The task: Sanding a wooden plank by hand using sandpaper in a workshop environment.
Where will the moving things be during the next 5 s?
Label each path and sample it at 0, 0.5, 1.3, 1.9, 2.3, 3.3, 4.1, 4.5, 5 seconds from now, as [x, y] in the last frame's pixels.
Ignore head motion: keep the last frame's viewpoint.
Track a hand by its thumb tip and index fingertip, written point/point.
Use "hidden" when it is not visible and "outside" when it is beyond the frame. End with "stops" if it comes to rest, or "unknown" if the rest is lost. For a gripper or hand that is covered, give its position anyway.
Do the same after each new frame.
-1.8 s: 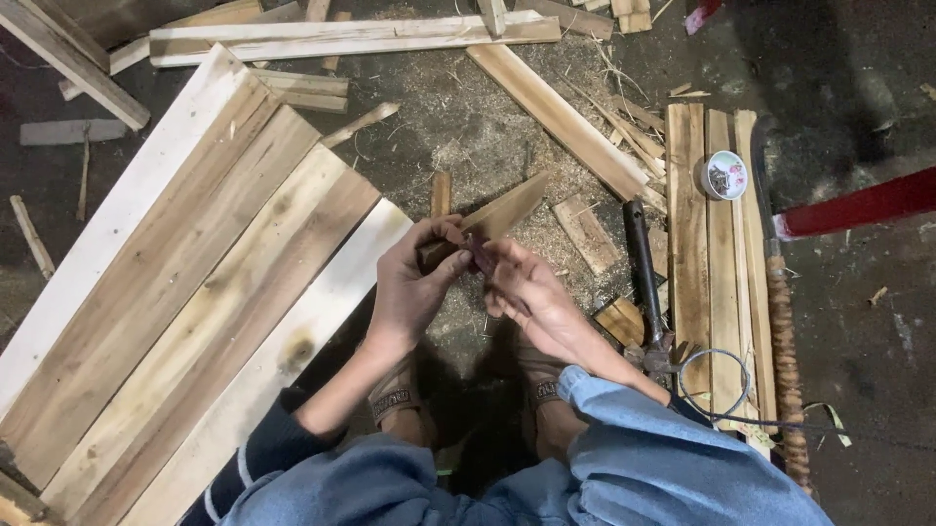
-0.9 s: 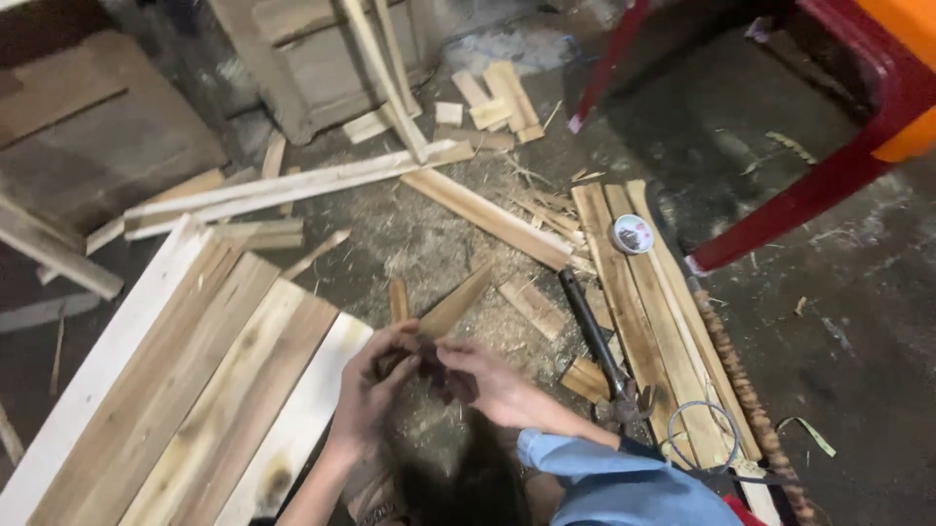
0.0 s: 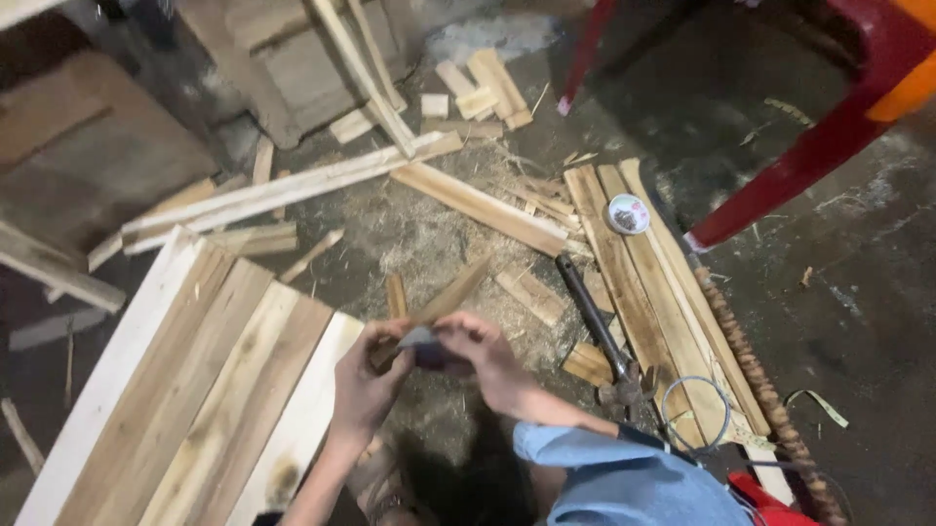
dark red sandpaper: [421, 346] [422, 333] [436, 353] [414, 336] [451, 297] [372, 349] [399, 330] [438, 310] [538, 260]
brown tapered wooden plank: [439, 307] [432, 298] [414, 317] [412, 310] [403, 321] [398, 314] [406, 310] stops
left hand: [417, 354]/[411, 338] [398, 354]/[397, 339] [398, 350]/[403, 340] [394, 339]/[391, 332] [400, 356]/[381, 315] [311, 337]/[355, 312] [355, 327]/[349, 319] [361, 346]/[355, 334] [353, 344]/[355, 328]
right hand: [439, 332]/[432, 328] [425, 326]/[425, 307] [435, 335]/[438, 333] [437, 321]/[423, 306] [462, 311]/[464, 303] [391, 368]/[373, 344] [433, 353]/[406, 330] [454, 323]/[435, 302] [549, 244]/[548, 241]

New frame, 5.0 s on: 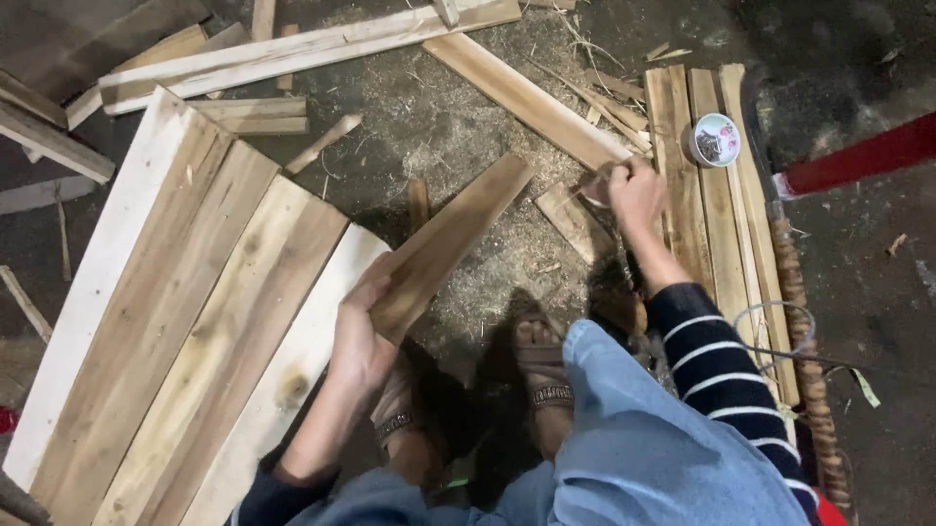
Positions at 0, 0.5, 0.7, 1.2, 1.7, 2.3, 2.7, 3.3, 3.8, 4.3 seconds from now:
dark red sandpaper: [597, 188] [585, 216] [580, 227] [655, 251] [527, 190] [478, 227] [499, 196] [500, 191] [515, 186] [511, 187]
brown tapered wooden plank: [449, 241] [451, 235] [446, 237] [430, 239] [448, 234] [422, 213] [460, 186] [461, 172] [478, 182] [472, 179]
light tapered wooden plank: [526, 102] [519, 107] [502, 121] [542, 247] [474, 217] [440, 231] [473, 192] [479, 165] [497, 166] [489, 164]
left hand: [384, 277]/[386, 254] [396, 274]/[392, 252] [401, 267]/[396, 239] [433, 211]/[433, 171] [476, 119]/[499, 124] [437, 88]/[465, 126] [449, 53]/[516, 68] [436, 45]/[519, 95] [511, 85]/[527, 97] [481, 97]/[498, 72]
right hand: [616, 172]/[614, 167] [589, 181]/[597, 179] [558, 211]/[574, 204] [602, 193]/[606, 209] [487, 142]/[482, 166] [446, 256]/[446, 153] [459, 194]/[482, 107] [459, 198]/[488, 105] [472, 193]/[504, 99] [465, 193]/[496, 100]

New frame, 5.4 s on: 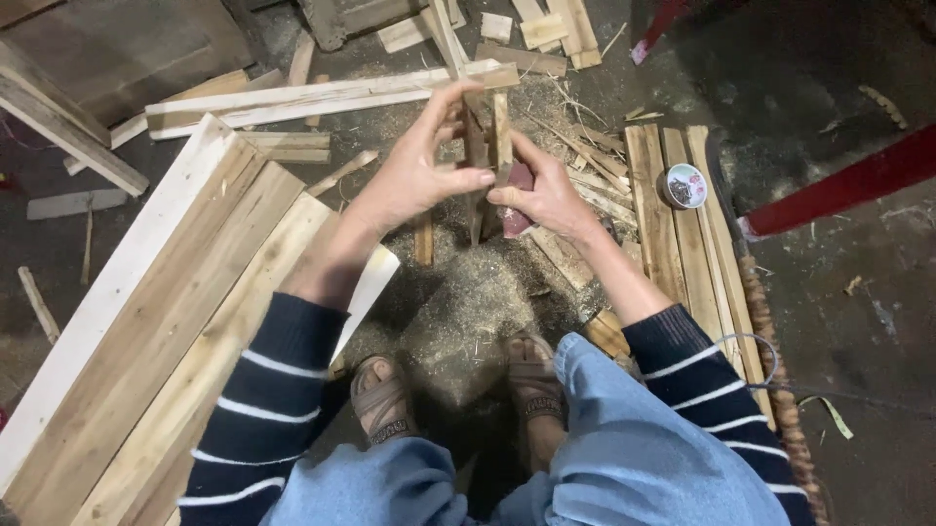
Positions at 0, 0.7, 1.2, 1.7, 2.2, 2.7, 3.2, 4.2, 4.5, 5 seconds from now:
dark red sandpaper: [518, 196] [514, 192] [505, 195] [518, 193] [510, 208] [491, 221] [537, 202] [500, 209] [499, 204] [483, 206]
brown tapered wooden plank: [474, 158] [397, 164] [385, 182] [372, 203] [380, 195] [425, 193] [404, 151] [433, 193] [418, 187] [440, 173]
light tapered wooden plank: [500, 152] [496, 158] [489, 165] [507, 165] [499, 179] [466, 190] [522, 164] [486, 172] [489, 167] [462, 164]
left hand: [489, 181]/[475, 77] [349, 144]/[329, 85] [320, 188]/[302, 118] [297, 215]/[281, 158] [329, 203]/[296, 139] [452, 205]/[410, 134] [359, 109]/[359, 113] [414, 166]/[408, 157] [415, 169]/[407, 165] [442, 165]/[437, 111]
right hand: [485, 197]/[490, 125] [484, 193]/[491, 119] [470, 196]/[488, 126] [479, 184]/[513, 122] [472, 205]/[499, 140] [455, 233]/[465, 154] [510, 191]/[525, 121] [461, 216]/[492, 147] [460, 210]/[495, 143] [446, 209]/[467, 137]

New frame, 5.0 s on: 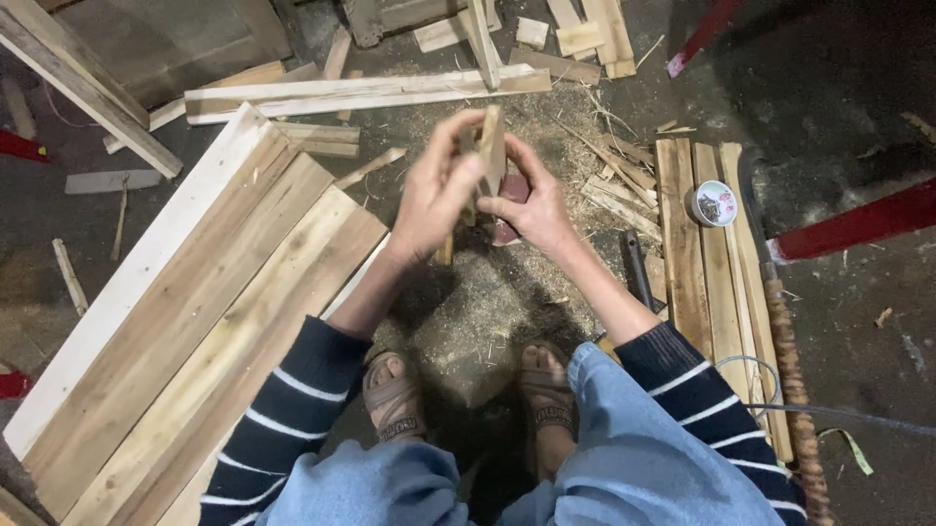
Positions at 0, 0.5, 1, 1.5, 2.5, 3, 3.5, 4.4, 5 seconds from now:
dark red sandpaper: [510, 205] [508, 220] [533, 198] [504, 130] [448, 162] [470, 122] [476, 131] [483, 123] [478, 112]
brown tapered wooden plank: [474, 169] [474, 199] [462, 194] [438, 198] [455, 205] [471, 197] [477, 193] stops
light tapered wooden plank: [493, 161] [486, 186] [478, 183] [455, 186] [473, 203] [487, 184] [493, 186] [497, 177] [499, 176]
left hand: [477, 161]/[476, 107] [474, 130]/[485, 115] [470, 115]/[481, 98] [472, 174]/[422, 85] [504, 197]/[487, 126] [510, 198]/[489, 121] [518, 201]/[504, 118] [502, 201]/[490, 125] [504, 200]/[495, 133]
right hand: [474, 205]/[499, 135] [473, 226]/[490, 147] [526, 174]/[535, 144] [496, 146]/[500, 127] [469, 189]/[442, 162] [496, 160]/[467, 139] [505, 160]/[474, 135] [515, 156]/[477, 126] [517, 146]/[479, 118]

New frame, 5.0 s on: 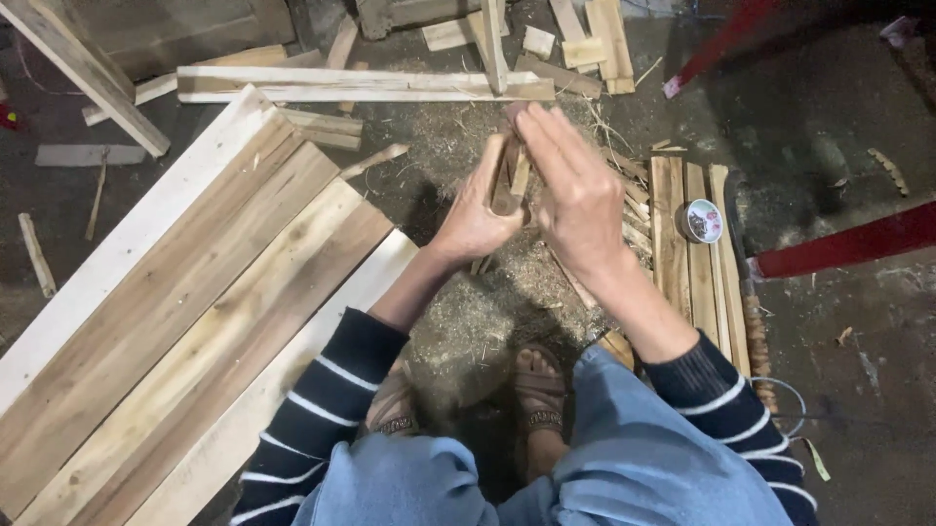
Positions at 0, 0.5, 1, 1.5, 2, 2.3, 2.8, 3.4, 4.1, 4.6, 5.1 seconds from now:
dark red sandpaper: [518, 117] [512, 160] [520, 136] [508, 176] [520, 138] [516, 138] [509, 168] [514, 137] [505, 156] [551, 188] [455, 156]
brown tapered wooden plank: [494, 193] [490, 199] [504, 194] [487, 208] [503, 196] [513, 201] [486, 204] [495, 200] [483, 209] [455, 197] [441, 179]
light tapered wooden plank: [518, 181] [510, 199] [528, 193] [507, 208] [527, 195] [534, 201] [502, 207] [513, 198] [498, 219] [463, 181] [455, 171]
left hand: [519, 204]/[519, 140] [541, 215]/[535, 135] [545, 229]/[528, 139] [541, 222]/[538, 140] [541, 223]/[532, 133] [543, 235]/[538, 161] [548, 224]/[534, 138] [529, 223]/[524, 144] [535, 224]/[519, 141] [433, 123]/[391, 76] [429, 108]/[404, 121]
right hand: [550, 153]/[518, 123] [532, 192]/[503, 168] [545, 160]/[518, 138] [529, 207]/[504, 184] [544, 170]/[519, 144] [543, 167]/[521, 140] [530, 194]/[503, 163] [527, 185]/[506, 151] [521, 189]/[494, 159] [558, 210]/[555, 168] [472, 190]/[463, 152]

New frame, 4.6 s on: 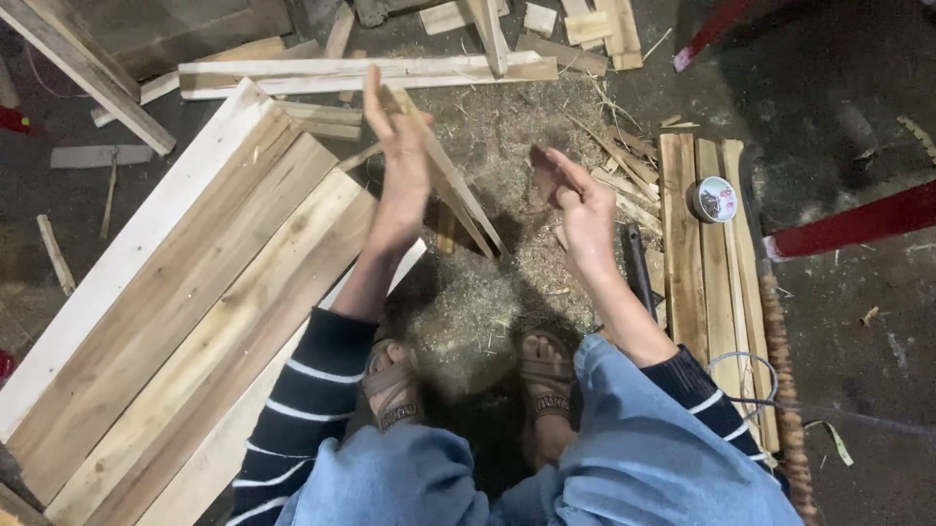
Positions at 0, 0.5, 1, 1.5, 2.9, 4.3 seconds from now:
dark red sandpaper: [546, 172] [441, 147] [470, 208] [488, 210] [437, 189] [484, 246]
brown tapered wooden plank: [443, 190] [428, 172] [416, 189] [407, 190] [389, 189] [412, 213]
light tapered wooden plank: [450, 172] [442, 163] [428, 173] [421, 175] [410, 178] [420, 183]
left hand: [413, 115]/[369, 68] [409, 100]/[386, 115] [366, 111]/[336, 127] [339, 110]/[314, 136] [324, 123]/[304, 148] [372, 137]/[375, 117]
right hand: [554, 195]/[548, 152] [461, 181]/[449, 142] [466, 211]/[463, 175] [484, 234]/[483, 203] [444, 207]/[427, 182] [488, 230]/[473, 214]

